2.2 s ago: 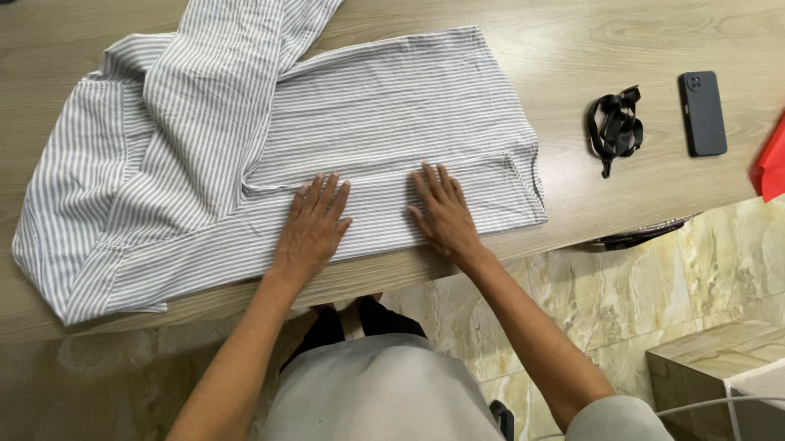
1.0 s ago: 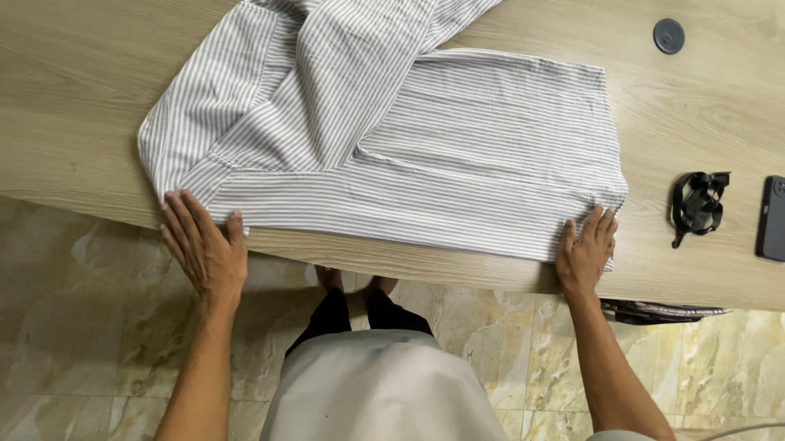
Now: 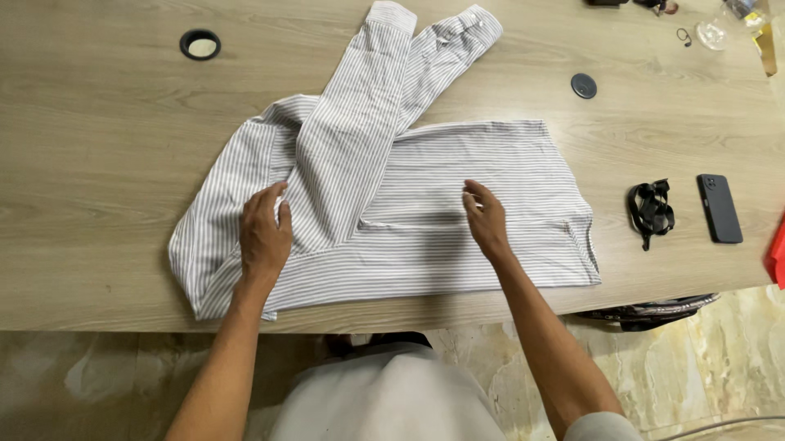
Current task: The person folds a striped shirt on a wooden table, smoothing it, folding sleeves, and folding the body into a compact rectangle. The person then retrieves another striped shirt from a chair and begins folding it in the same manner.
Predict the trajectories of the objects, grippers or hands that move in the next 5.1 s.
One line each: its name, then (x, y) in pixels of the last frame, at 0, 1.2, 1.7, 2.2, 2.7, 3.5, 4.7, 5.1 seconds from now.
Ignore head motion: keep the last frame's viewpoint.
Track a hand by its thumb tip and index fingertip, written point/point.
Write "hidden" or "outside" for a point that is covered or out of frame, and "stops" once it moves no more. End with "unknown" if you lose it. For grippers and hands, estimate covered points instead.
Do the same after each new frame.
left hand: (286, 205)/(282, 185) (326, 182)/(330, 176) (289, 186)/(324, 187) (332, 219)/(341, 220) (313, 248)/(325, 241) (360, 263)/(358, 248) (291, 202)/(308, 196) (295, 236)/(294, 222)
right hand: (464, 193)/(466, 179) (365, 106)/(366, 111) (371, 210)/(373, 197) (375, 179)/(366, 176) (426, 214)/(416, 227) (520, 202)/(514, 199) (570, 234)/(561, 223) (580, 223)/(573, 212)

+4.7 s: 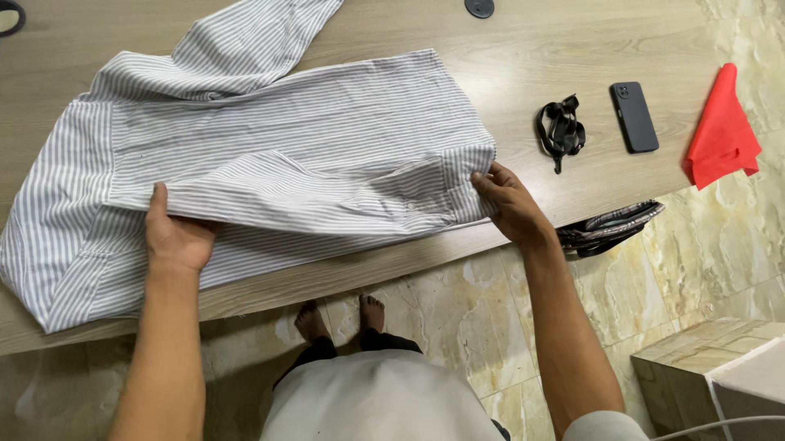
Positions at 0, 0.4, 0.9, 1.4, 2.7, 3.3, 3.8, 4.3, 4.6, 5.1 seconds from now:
left hand: (159, 188)/(188, 179) (181, 226)/(184, 211) (117, 242)/(128, 230) (112, 245)/(104, 236) (292, 217)/(269, 184) (239, 241)/(202, 211) (126, 254)/(91, 236) (132, 237)/(124, 233) (133, 227)/(133, 238) (129, 226)/(127, 248)
right hand: (476, 176)/(468, 166) (491, 163)/(486, 152) (493, 141)/(489, 127) (478, 172)/(484, 159) (376, 193)/(385, 159) (412, 198)/(426, 163) (430, 190)/(453, 164) (352, 164)/(355, 146) (248, 165)/(243, 148) (227, 160)/(251, 165)

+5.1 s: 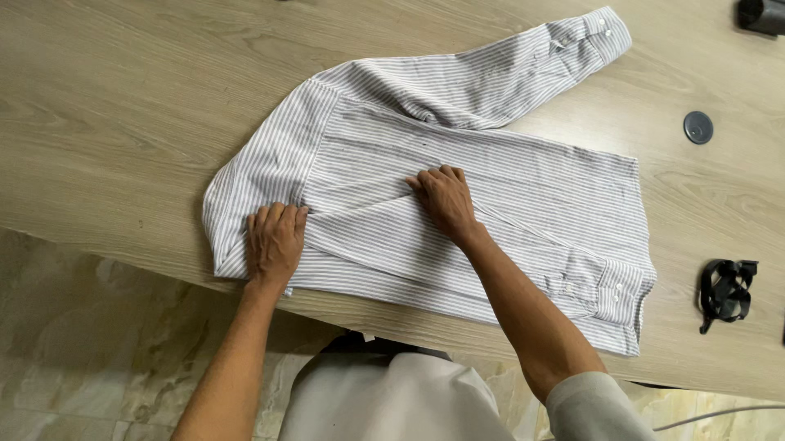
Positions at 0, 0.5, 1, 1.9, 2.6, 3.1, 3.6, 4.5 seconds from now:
left hand: (308, 208)/(293, 222) (304, 209)/(293, 218) (369, 218)/(360, 185) (366, 222)/(359, 189) (405, 209)/(401, 181) (419, 191)/(417, 168) (402, 112)/(403, 105) (407, 102)/(395, 68)
right hand: (407, 180)/(422, 190) (437, 169)/(441, 176) (424, 152)/(435, 151) (421, 161)/(437, 106) (509, 220)/(526, 193) (595, 237)/(618, 224) (572, 179)/(596, 165) (585, 171)/(617, 160)

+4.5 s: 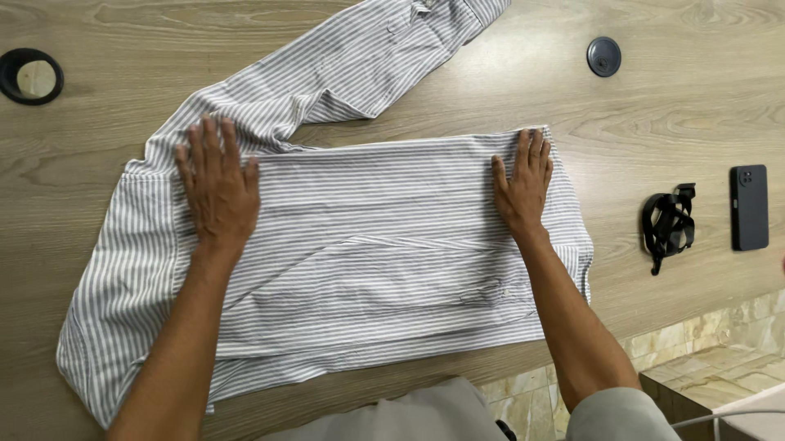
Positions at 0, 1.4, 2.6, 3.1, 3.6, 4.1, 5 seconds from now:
left hand: (254, 156)/(222, 119) (216, 197)/(174, 162) (349, 353)/(337, 312) (213, 394)/(147, 389) (198, 392)/(151, 383) (179, 328)/(181, 328) (206, 350)/(148, 342)
right hand: (493, 156)/(525, 129) (498, 164)/(525, 134) (454, 318)/(471, 280) (516, 320)/(545, 289) (551, 313)/(588, 288) (551, 289)/(566, 281) (556, 286)/(576, 271)

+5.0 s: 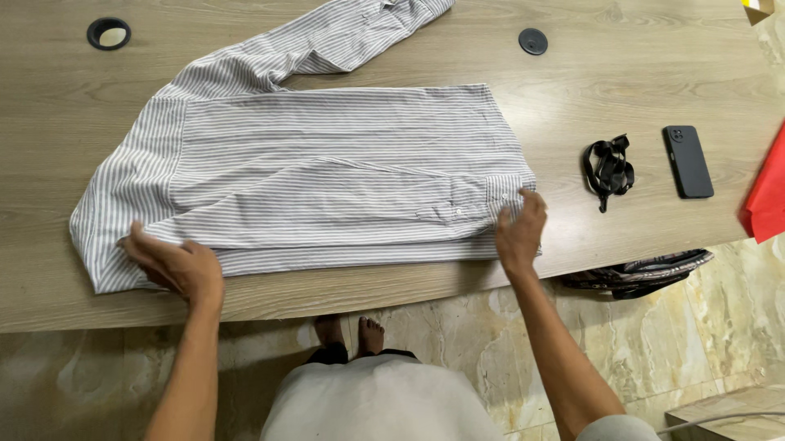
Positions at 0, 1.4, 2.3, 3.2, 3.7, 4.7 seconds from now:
grey and white striped shirt: (313, 174) (313, 174) (318, 179) (308, 193) (305, 202) (326, 213)
left hand: (199, 243)/(154, 222) (199, 170)/(186, 142) (184, 84)/(168, 78) (155, 162)/(149, 157) (152, 193)/(151, 186) (294, 215)/(291, 194)
right hand: (504, 208)/(519, 193) (469, 178)/(484, 157) (478, 91)/(482, 86) (510, 152)/(513, 146) (517, 173)/(516, 166) (408, 91)/(406, 104)

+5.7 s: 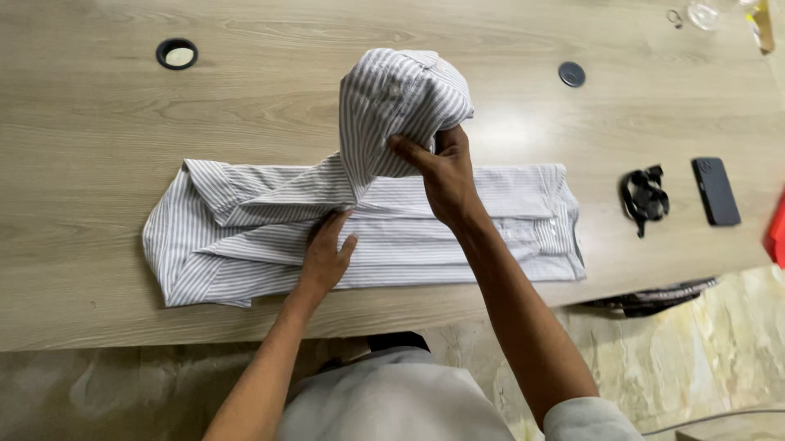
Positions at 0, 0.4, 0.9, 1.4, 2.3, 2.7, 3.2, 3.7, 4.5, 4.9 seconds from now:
grey and white striped shirt: (365, 220) (375, 223) (358, 228) (375, 222) (354, 229) (360, 221) (363, 215) (369, 218) (356, 231) (351, 233)
left hand: (357, 235)/(349, 210) (339, 255)/(361, 242) (305, 319)/(290, 295) (286, 333)/(281, 321) (283, 245)/(284, 242) (255, 244)/(248, 245) (187, 162)/(180, 168) (212, 167)/(207, 176) (191, 180)/(179, 175) (182, 173)/(162, 170)
right hand: (399, 143)/(405, 121) (416, 297)/(417, 281) (390, 414)/(382, 402) (405, 378)/(398, 356) (353, 265)/(349, 274) (354, 268)/(354, 267) (403, 197)/(406, 187) (420, 164)/(443, 146) (484, 168)/(516, 160) (500, 170)/(531, 163)

